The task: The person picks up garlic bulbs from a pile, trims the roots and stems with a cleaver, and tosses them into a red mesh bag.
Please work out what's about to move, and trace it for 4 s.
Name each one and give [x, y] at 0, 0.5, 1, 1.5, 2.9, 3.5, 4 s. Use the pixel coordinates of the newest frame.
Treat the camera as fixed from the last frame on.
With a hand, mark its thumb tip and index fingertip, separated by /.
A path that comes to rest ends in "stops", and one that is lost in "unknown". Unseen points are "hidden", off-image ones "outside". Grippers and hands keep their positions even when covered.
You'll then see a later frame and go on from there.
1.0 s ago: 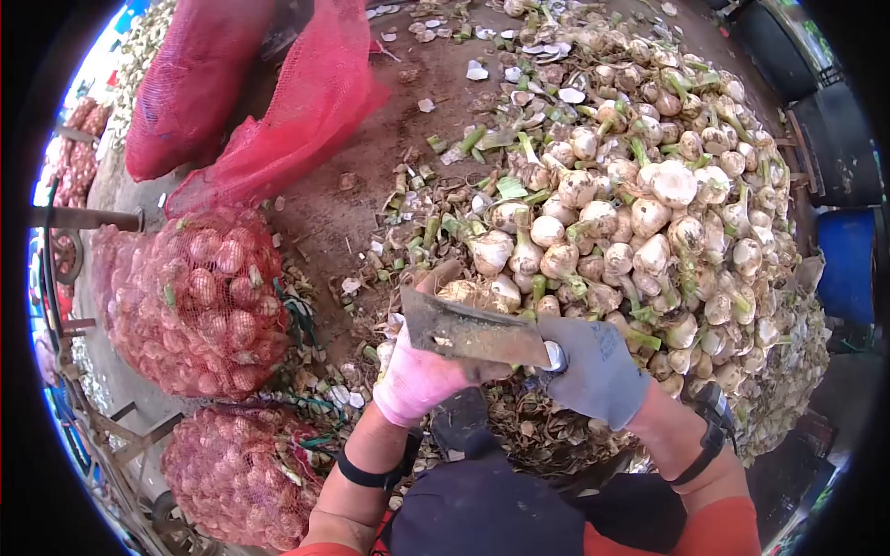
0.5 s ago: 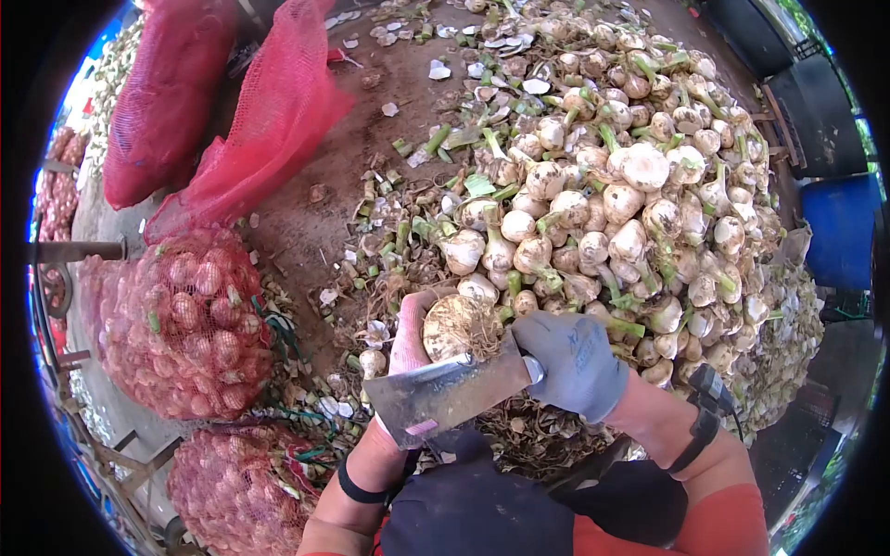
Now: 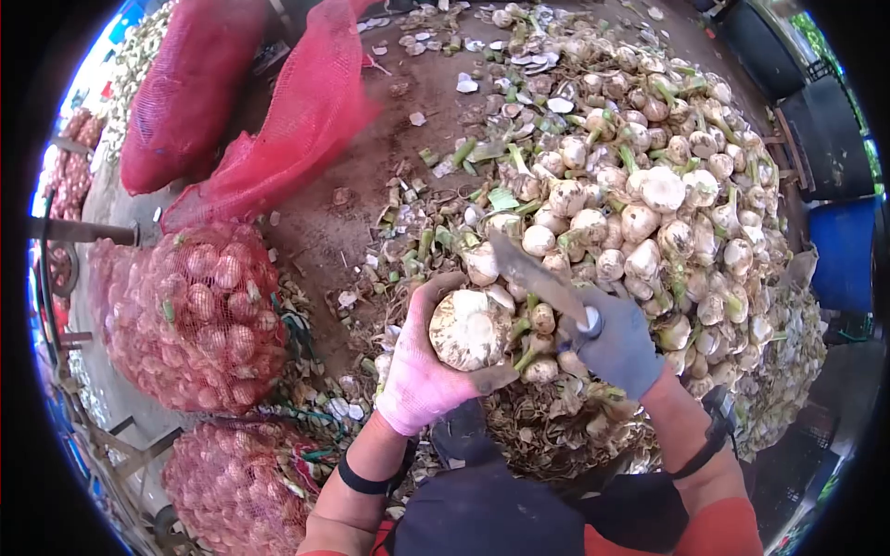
metal cleaver: [540, 282] [473, 386] [540, 297] [485, 343] [481, 353] [472, 390] [540, 303]
large garlic bulb: [469, 329] [492, 329] [462, 314] [452, 306] [525, 303] stops
small garlic bulb: [384, 366] [384, 366] [384, 366] [384, 366] hidden [482, 347] [474, 333]
left hand: [509, 375]/[464, 281] [533, 378]/[487, 297] [510, 362]/[454, 267] [430, 324]/[462, 299] [450, 364]/[450, 328] [507, 380]/[483, 325] [502, 357]/[473, 303]
right hand: [569, 325]/[568, 303] [540, 361]/[539, 342] [557, 345]/[560, 322] [531, 368]/[529, 346] [535, 376]/[528, 356] [536, 391]/[528, 367] [567, 342]/[572, 328]

